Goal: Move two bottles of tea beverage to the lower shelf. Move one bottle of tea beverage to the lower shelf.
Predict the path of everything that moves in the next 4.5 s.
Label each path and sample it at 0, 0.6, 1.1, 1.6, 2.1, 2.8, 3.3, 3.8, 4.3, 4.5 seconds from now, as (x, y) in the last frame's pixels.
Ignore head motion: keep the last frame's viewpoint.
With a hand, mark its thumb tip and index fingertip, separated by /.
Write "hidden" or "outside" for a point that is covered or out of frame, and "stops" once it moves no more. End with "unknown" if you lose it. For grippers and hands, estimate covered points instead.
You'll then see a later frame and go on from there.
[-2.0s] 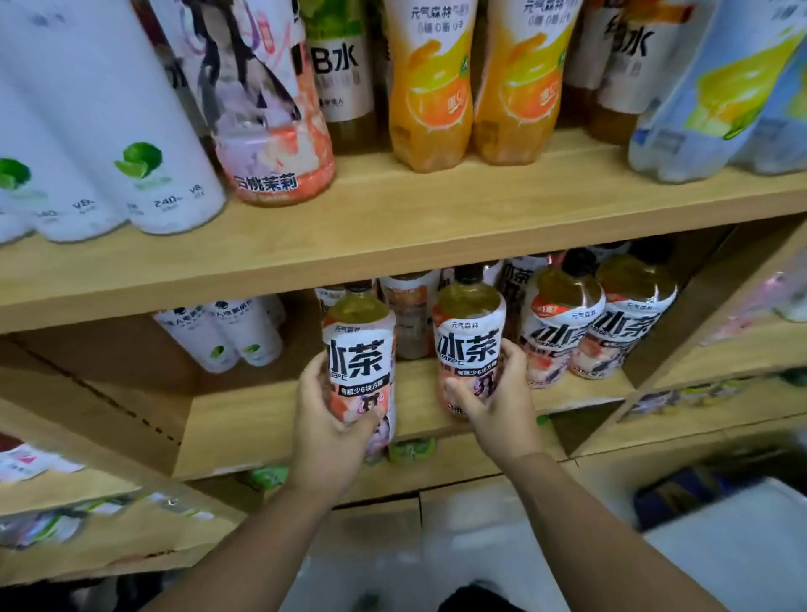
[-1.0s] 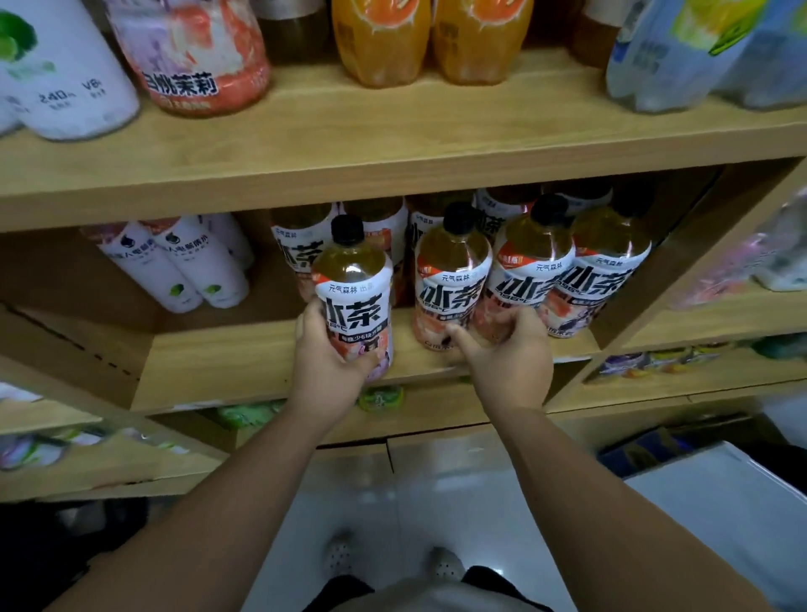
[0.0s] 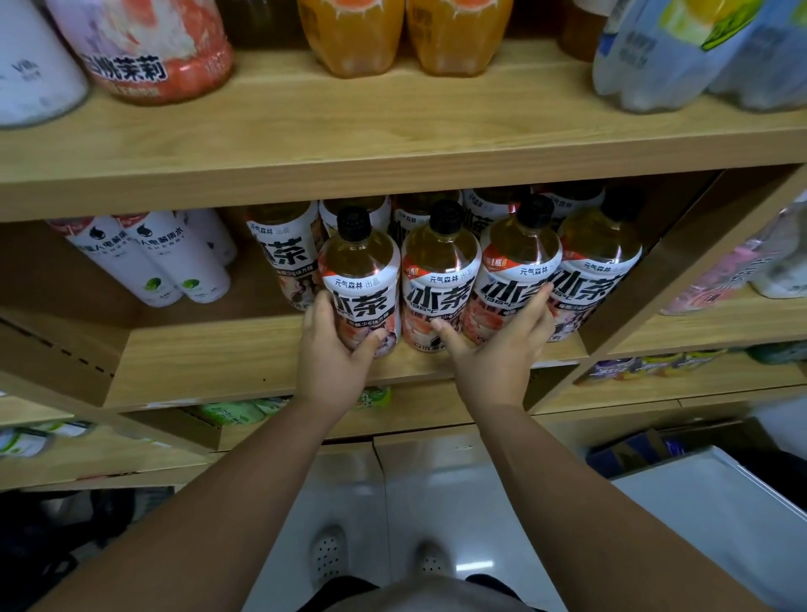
peach iced tea bottle: (145, 35) (145, 35) (145, 35) outside outside (193, 372) (272, 308) (290, 300) (282, 302) (282, 302)
left hand: (378, 333)/(336, 284) (247, 283)/(217, 245) (56, 45)/outside outside unknown
right hand: (434, 318)/(548, 285) (393, 243)/(429, 197) outside outside (41, 158)/outside (330, 311)/(359, 241) (352, 313)/(374, 212) (359, 311)/(381, 216) (262, 279)/(278, 229) (23, 180)/(73, 142)

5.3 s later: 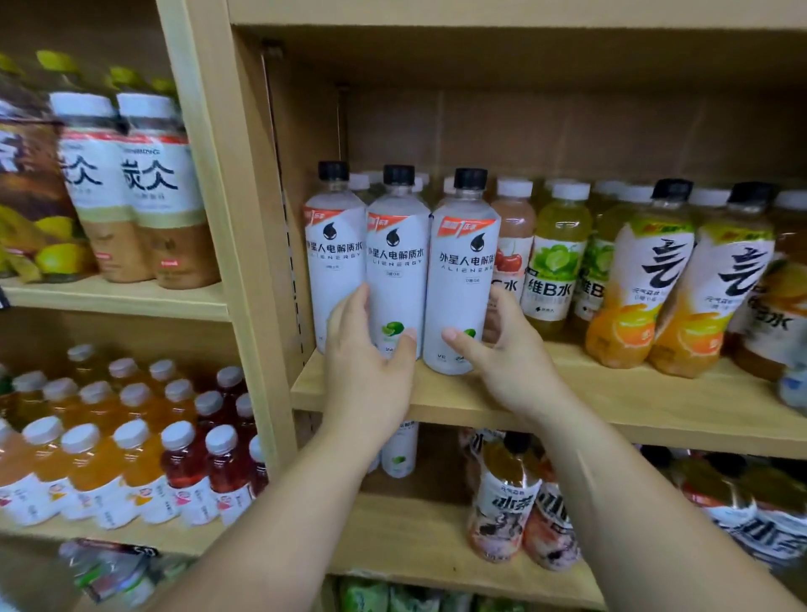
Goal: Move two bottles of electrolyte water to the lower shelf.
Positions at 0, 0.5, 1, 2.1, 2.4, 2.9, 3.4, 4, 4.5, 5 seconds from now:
white electrolyte water bottle: (397, 262) (396, 261) (401, 263) (453, 294) (441, 333) (316, 495) (357, 496) (362, 454) (356, 447) (352, 438)
white electrolyte water bottle: (460, 274) (488, 276) (487, 277) (511, 291) (519, 321) (454, 501) (416, 494) (412, 460) (403, 446) (399, 440)
left hand: (408, 328)/(363, 282) (410, 321)/(360, 283) (423, 304)/(364, 283) (478, 334)/(438, 282) (468, 380)/(428, 320) (347, 536)/(307, 483) (369, 542)/(341, 492) (375, 492)/(338, 465) (363, 512)/(341, 487) (359, 512)/(337, 478)
right hand: (443, 329)/(468, 283) (467, 330)/(496, 287) (470, 329)/(497, 284) (505, 345)/(520, 296) (518, 384)/(519, 313) (445, 598)/(461, 504) (402, 546)/(419, 487) (395, 512)/(412, 483) (390, 500)/(412, 466) (385, 487)/(408, 455)

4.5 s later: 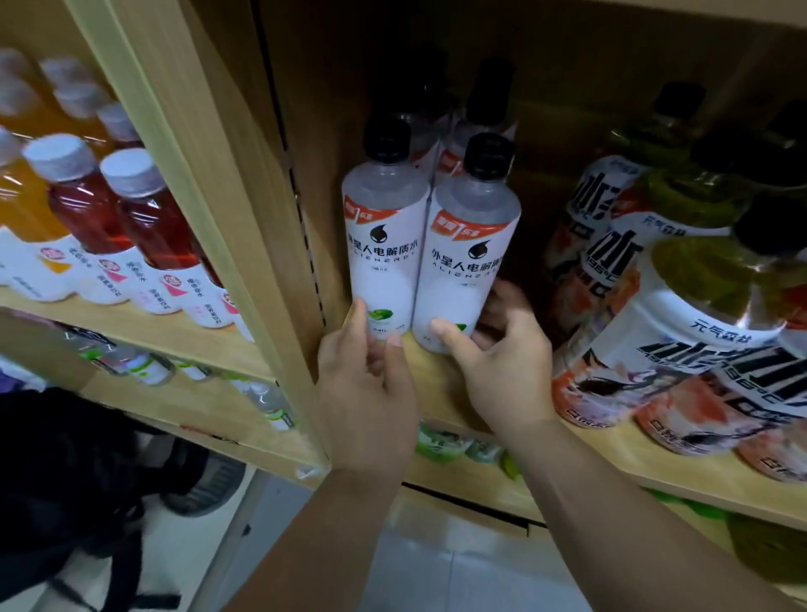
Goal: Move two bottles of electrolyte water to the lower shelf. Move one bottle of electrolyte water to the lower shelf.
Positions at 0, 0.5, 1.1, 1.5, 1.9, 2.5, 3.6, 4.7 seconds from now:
white electrolyte water bottle: hidden hidden hidden hidden outside hidden (368, 297) (352, 262)
left hand: (389, 333)/(356, 293) (383, 332)/(352, 281) (340, 344)/(318, 281) unknown
right hand: (433, 323)/(472, 282) (428, 302)/(468, 266) (532, 343)/(540, 312) unknown

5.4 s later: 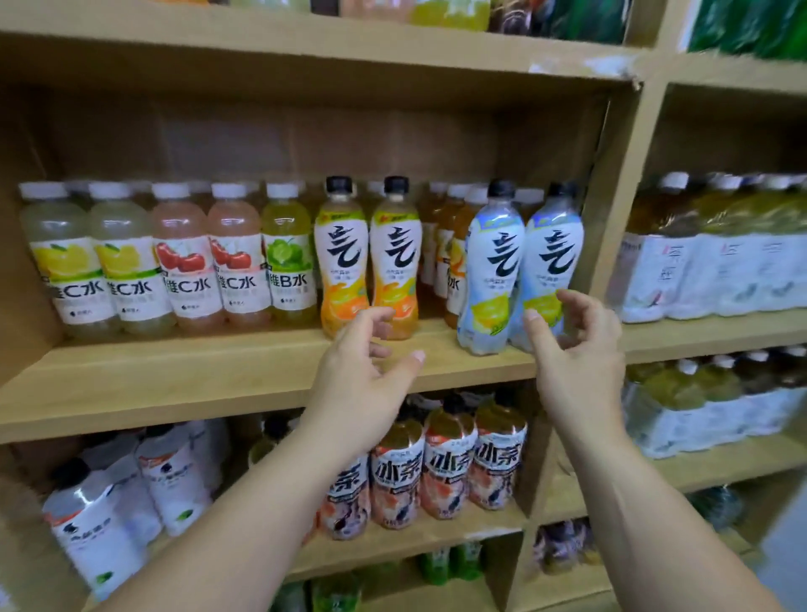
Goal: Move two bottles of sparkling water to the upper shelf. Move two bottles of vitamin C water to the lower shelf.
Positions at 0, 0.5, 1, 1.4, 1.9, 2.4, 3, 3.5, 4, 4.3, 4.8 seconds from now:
pale blue sparkling water bottle: (490, 269) (486, 274) (453, 278) (443, 299) stops
pale blue sparkling water bottle: (547, 268) (546, 268) (521, 267) (524, 263) (502, 265) (502, 265) (502, 265) (502, 265) (502, 265) (502, 265) hidden
lemon vitamin C water bottle: hidden outside outside outside outside outside outside outside outside (36, 302) (35, 301)
lemon vitamin C water bottle: hidden outside outside outside outside outside outside outside (221, 207) (209, 282) (190, 289)
left hand: (418, 346)/(399, 309) (501, 302)/(475, 262) (464, 307)/(440, 259) (442, 289)/(411, 248) outside outside outside outside outside (72, 337)/outside (80, 351)/outside
right hand: (529, 313)/(553, 294) (528, 306)/(571, 268) (501, 313)/(540, 274) (506, 277)/(545, 240) outside outside outside outside (199, 298)/(236, 200) (188, 338)/(234, 267) (182, 344)/(206, 294)

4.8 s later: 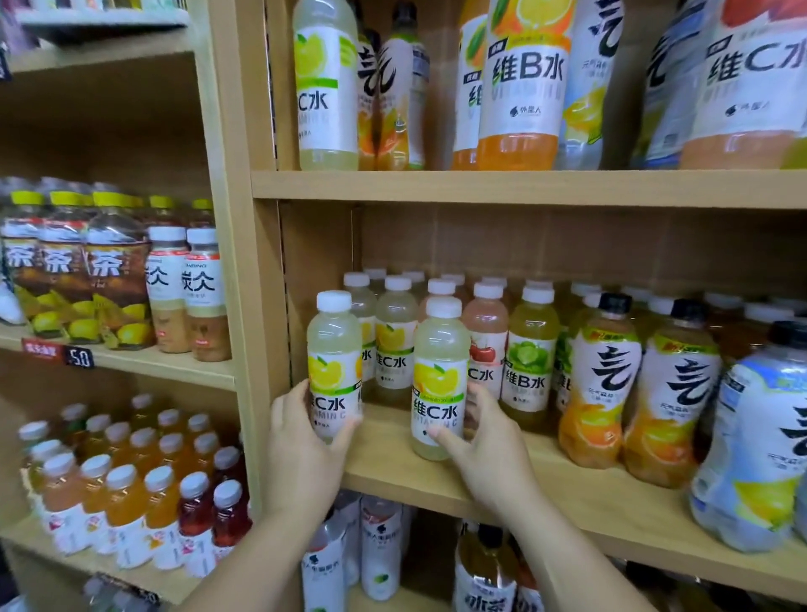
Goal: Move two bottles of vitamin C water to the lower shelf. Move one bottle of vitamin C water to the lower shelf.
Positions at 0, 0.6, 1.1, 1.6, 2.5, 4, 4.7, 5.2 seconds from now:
lemon vitamin C water bottle: (334, 366) (346, 349) (346, 345) (343, 344) (345, 327) stops
lemon vitamin C water bottle: (440, 379) (401, 356) (398, 354) (395, 352) (382, 346) stops
lemon vitamin C water bottle: (327, 78) (327, 78) (327, 78) (327, 78) (327, 82) (372, 359) (333, 369) (324, 367)
left hand: (359, 417)/(309, 380) (355, 402)/(314, 356) (343, 407)/(329, 374) (345, 402)/(328, 365) (254, 145)/(223, 79) (253, 340)/(255, 297) (270, 418)/(255, 354) (269, 417)/(254, 355)
right hand: (429, 430)/(451, 384) (385, 401)/(411, 380) (385, 402)/(409, 378) (382, 400)/(408, 378) (289, 105)/(315, 118) (347, 385)/(367, 359) (311, 413)/(347, 375) (301, 415)/(335, 372)

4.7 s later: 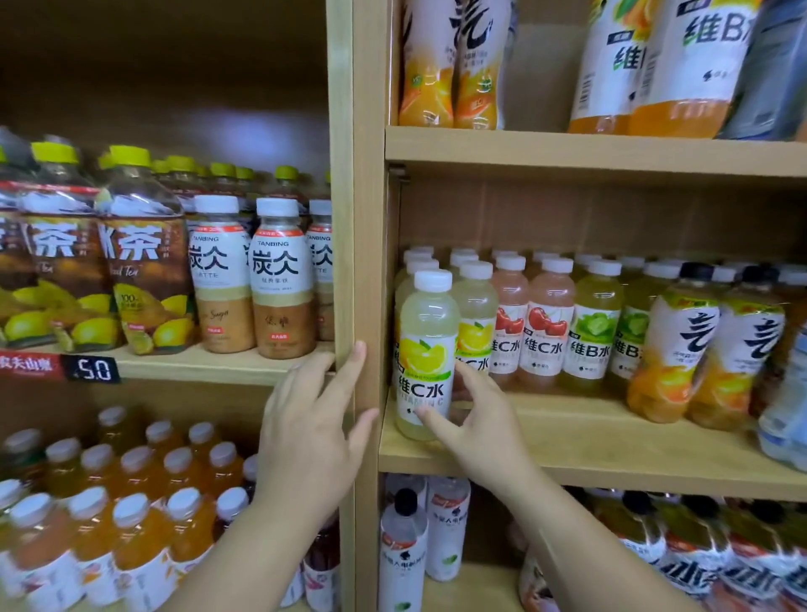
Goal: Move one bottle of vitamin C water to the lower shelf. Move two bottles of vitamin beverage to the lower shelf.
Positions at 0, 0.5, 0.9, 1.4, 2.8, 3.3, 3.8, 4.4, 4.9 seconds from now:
lemon vitamin C water bottle: (426, 356) (413, 354) (400, 355) stops
pink cherry vitamin C water bottle: outside outside outside outside outside (793, 305) (559, 359) (552, 344) (550, 339)
green lime vitamin B water bottle: outside outside outside outside outside outside (673, 369) (655, 370) (618, 350)
left hand: (366, 416)/(350, 346) (365, 415)/(349, 347) (441, 354)/(407, 307) outside outside outside (584, 414)/(554, 376) (570, 405)/(537, 366) (559, 399)/(537, 373)
right hand: (418, 405)/(435, 361) (399, 408)/(420, 359) (514, 323)/(520, 302) outside outside outside (660, 424)/(693, 376) (650, 429)/(656, 391) (605, 401)/(625, 383)

